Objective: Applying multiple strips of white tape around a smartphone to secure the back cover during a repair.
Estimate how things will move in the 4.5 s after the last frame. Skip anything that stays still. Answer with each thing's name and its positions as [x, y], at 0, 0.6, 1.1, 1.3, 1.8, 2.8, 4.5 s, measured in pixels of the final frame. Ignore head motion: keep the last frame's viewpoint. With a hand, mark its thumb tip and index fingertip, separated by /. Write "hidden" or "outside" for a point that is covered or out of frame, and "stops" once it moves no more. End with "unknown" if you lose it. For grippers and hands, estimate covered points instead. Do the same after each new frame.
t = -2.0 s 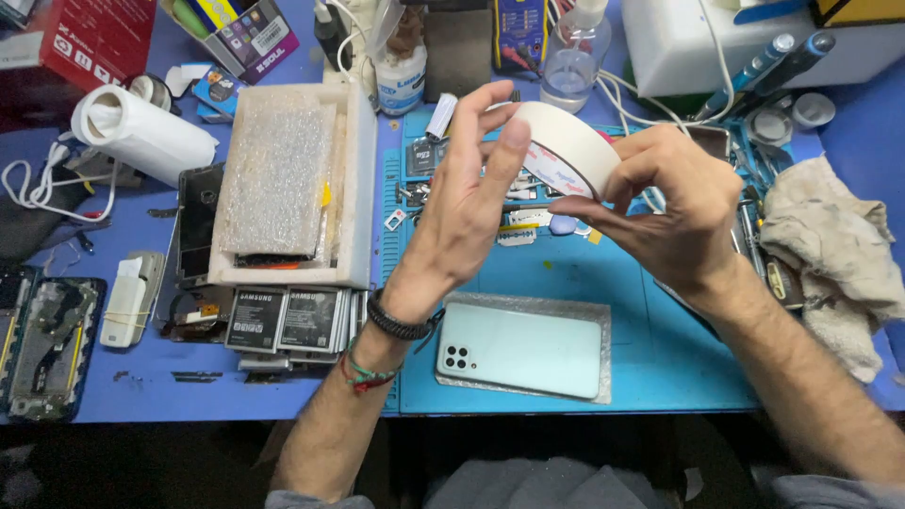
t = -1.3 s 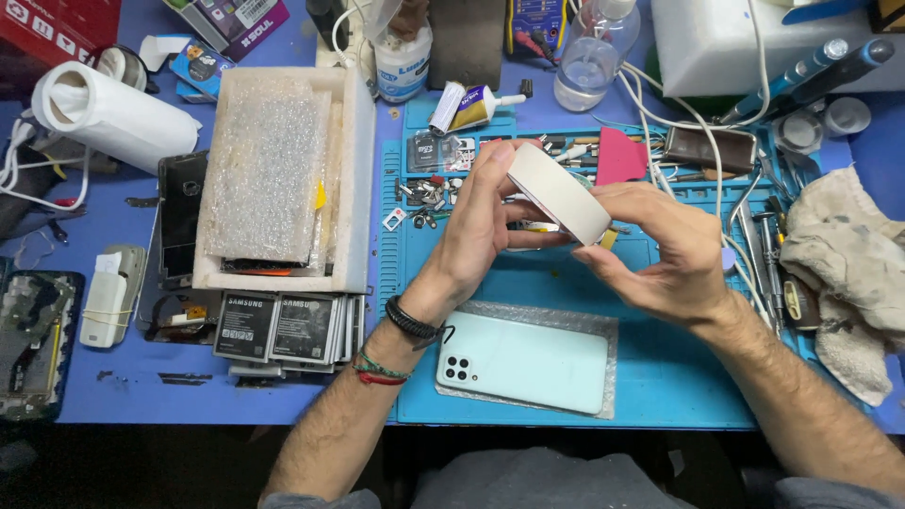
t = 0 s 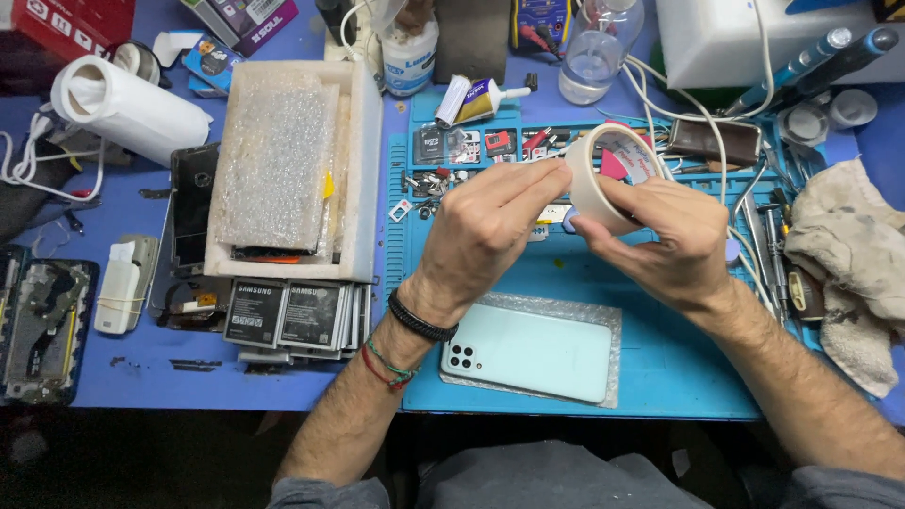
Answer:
roll of white tape: [615, 177] [607, 184] [614, 187] [616, 185] [612, 178] [642, 158] [661, 158]
left hand: [549, 186]/[573, 173] [557, 184]/[570, 180] [540, 182]/[560, 185] [567, 203]/[569, 179] [544, 179]/[562, 170] [486, 135]/[499, 115] [555, 187]/[578, 166]
right hand: [584, 211]/[592, 180] [582, 217]/[588, 182] [572, 223]/[589, 184] [576, 218]/[596, 183] [574, 213]/[595, 178] [589, 205]/[612, 180] [622, 179]/[614, 175]

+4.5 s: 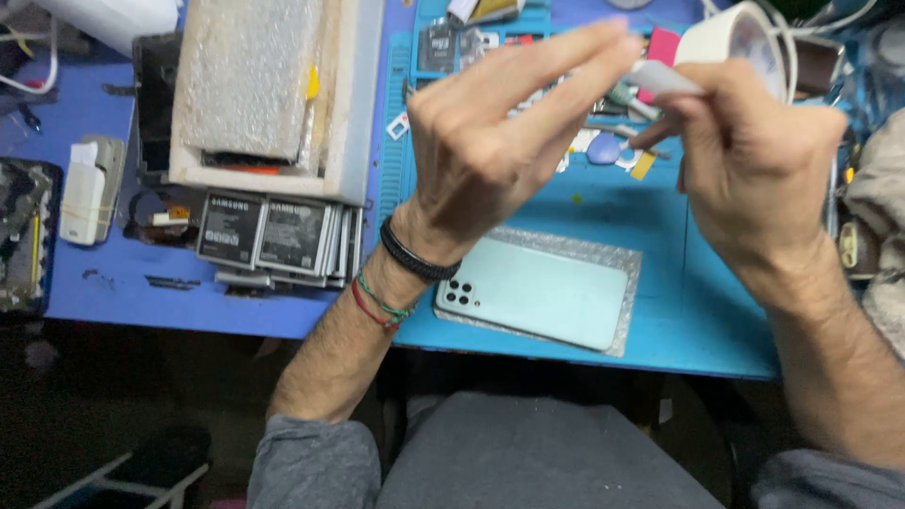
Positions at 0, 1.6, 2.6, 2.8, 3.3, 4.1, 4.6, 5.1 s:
roll of white tape: [735, 57] hidden [695, 133] [693, 138] [625, 242] [660, 232] [648, 232] [651, 235]
mint green smartphone: [533, 293] [568, 387] [562, 168] [556, 166] [523, 179] [572, 203] [578, 213] [569, 216]
left hand: [598, 74]/[634, 44] [531, 346]/[524, 369] [579, 214]/[539, 122] [566, 189]/[559, 119] [526, 201]/[538, 138] [585, 220]/[572, 166] [584, 226]/[577, 179] [588, 231]/[575, 167]

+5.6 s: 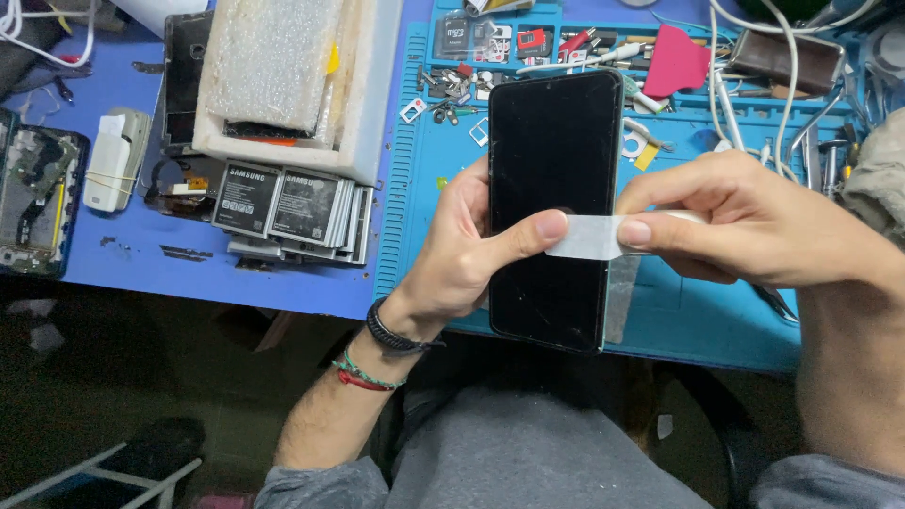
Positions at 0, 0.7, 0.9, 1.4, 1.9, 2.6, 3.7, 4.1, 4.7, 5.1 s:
roll of white tape: [670, 226] [654, 231] [649, 232] [638, 236] [666, 214] [666, 194] [657, 207] [643, 218] [625, 231] [642, 201]
mint green smartphone: [553, 212] [593, 190] [611, 192] [586, 183] [553, 205] [555, 205] [560, 197] [559, 190] [560, 194] [543, 208]
left hand: [559, 218]/[562, 165] [578, 209]/[568, 158] [585, 209]/[598, 145] [600, 244]/[603, 140] [569, 261]/[591, 198] [561, 250]/[593, 192] [557, 221]/[523, 127] [578, 235]/[587, 164] [578, 256]/[569, 146] [557, 257]/[580, 188]
right hand: [626, 233]/[627, 264] [626, 229]/[614, 248] [635, 237]/[621, 257] [620, 249]/[595, 263] [639, 243]/[614, 228] [624, 217]/[622, 217] [605, 215]/[603, 232] [592, 231]/[586, 246] [611, 254]/[586, 256] [608, 225]/[595, 221]

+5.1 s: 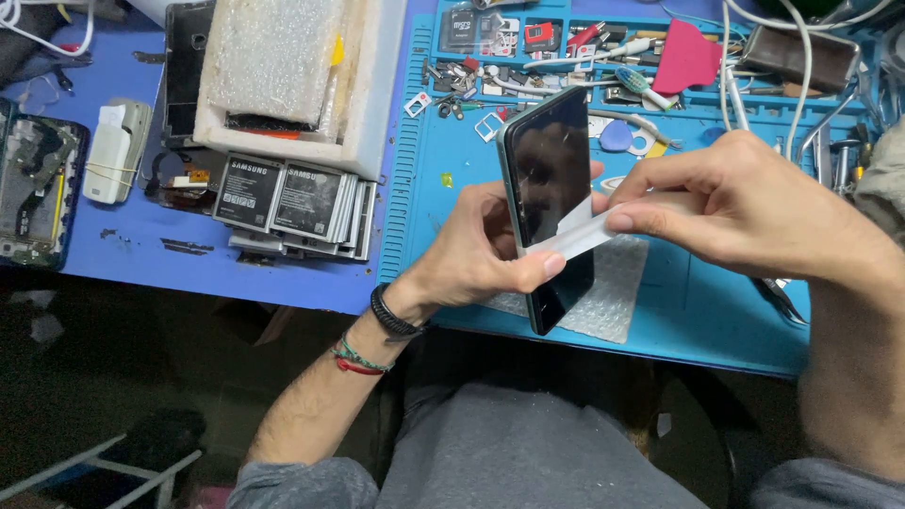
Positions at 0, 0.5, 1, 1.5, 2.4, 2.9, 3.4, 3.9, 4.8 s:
roll of white tape: [653, 204] [640, 194] [610, 146] [640, 158] [601, 213] [578, 245] stops
mint green smartphone: [552, 209] [539, 196] [521, 167] [457, 132] [567, 194] [528, 156] [594, 131] [633, 81] [651, 80]
left hand: [566, 260]/[590, 189] [569, 229]/[583, 192] [582, 186]/[576, 166] [522, 124]/[512, 123] [616, 184]/[617, 172] [571, 132]/[570, 137] [579, 113]/[601, 109] [574, 180]/[575, 237] [562, 157]/[561, 194]
right hand: [617, 227]/[603, 222] [596, 207]/[604, 214] [597, 171]/[593, 183] [597, 199]/[586, 184] [628, 207]/[637, 213] [609, 157]/[598, 158] [645, 130]/[623, 153] [689, 86]/[699, 155] [706, 88]/[712, 166]

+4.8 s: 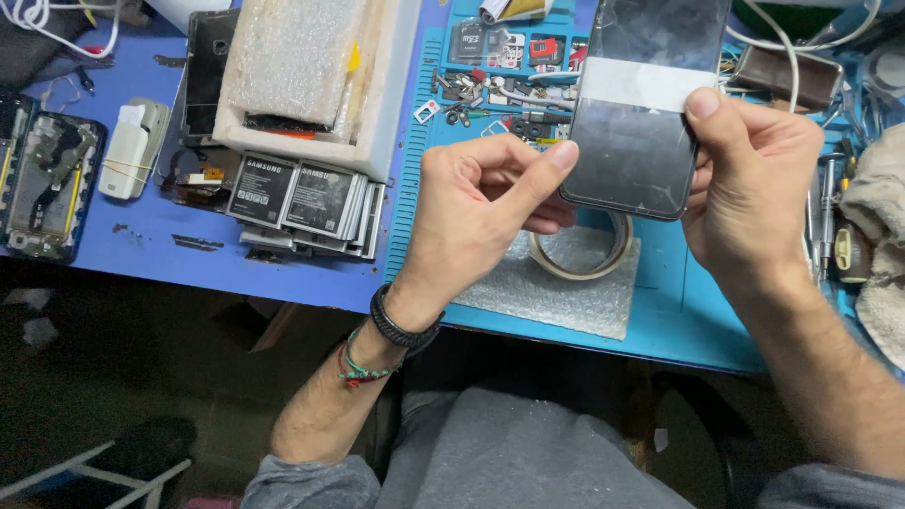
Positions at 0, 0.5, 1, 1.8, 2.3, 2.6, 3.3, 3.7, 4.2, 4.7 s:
roll of white tape: [581, 235] [581, 235] [581, 235] [581, 235] [581, 235] [571, 231] [639, 153] [633, 151] [712, 98] [761, 79]
mint green smartphone: [646, 88] [651, 79] [644, 81] [524, 70] [503, 69] [489, 76] [536, 114] [524, 119] [568, 121] [551, 110]
left hand: [565, 151]/[563, 189] [579, 175]/[575, 192] [460, 119]/[524, 168] [537, 112]/[522, 80] [511, 108]/[495, 67] [493, 114]/[458, 47] [584, 172]/[583, 128] [572, 165]/[568, 161] [595, 168]/[591, 96] [539, 132]/[537, 66]
right hand: [697, 95]/[704, 168] [704, 90]/[686, 149] [692, 96]/[696, 165] [605, 149]/[611, 155] [604, 210]/[619, 227] [559, 331]/[598, 270] [594, 208]/[625, 195] [596, 190]/[633, 172] [649, 108]/[655, 112] [739, 65]/[731, 84]

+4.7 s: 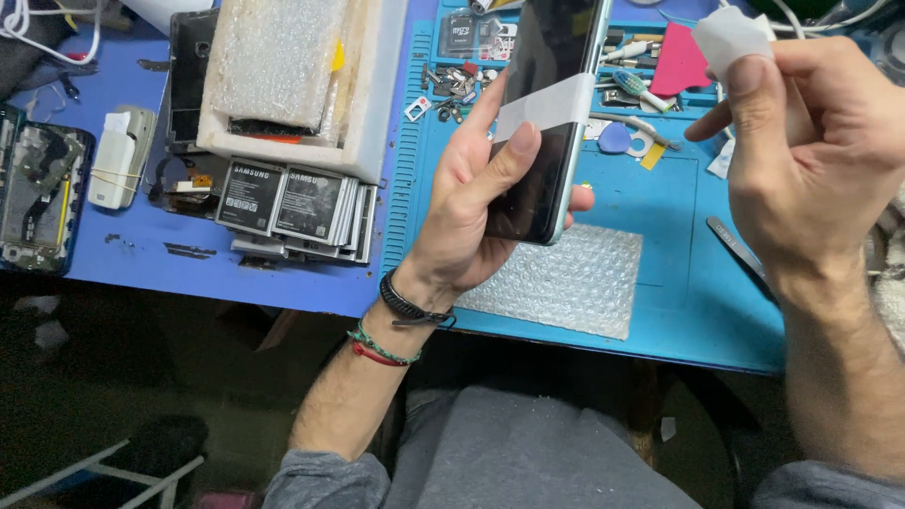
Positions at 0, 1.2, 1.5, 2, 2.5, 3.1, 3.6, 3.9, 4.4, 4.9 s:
roll of white tape: [771, 71] [648, 223] [649, 223] [646, 202] hidden hidden [644, 226] [649, 209] [631, 229] [615, 246]
mint green smartphone: [544, 107] [564, 124] [572, 123] [572, 111] [562, 105] [529, 107] [538, 132] [557, 118] [599, 128] [578, 121]
left hand: [531, 134]/[530, 60] [596, 194]/[525, 73] [604, 201]/[528, 72] [569, 191]/[523, 77] [580, 190]/[518, 83] [591, 210]/[515, 90] [536, 228]/[555, 133] [557, 210]/[541, 103] [586, 262]/[587, 107] [573, 265]/[572, 136]
right hand: [747, 54]/[738, 74] [603, 212]/[608, 240] [603, 215]/[612, 243] [596, 201]/[604, 210] [622, 190]/[614, 199] [594, 197]/[597, 224] [595, 224]/[600, 253] [600, 206]/[607, 233] [591, 257]/[594, 279] [594, 271]/[581, 284]

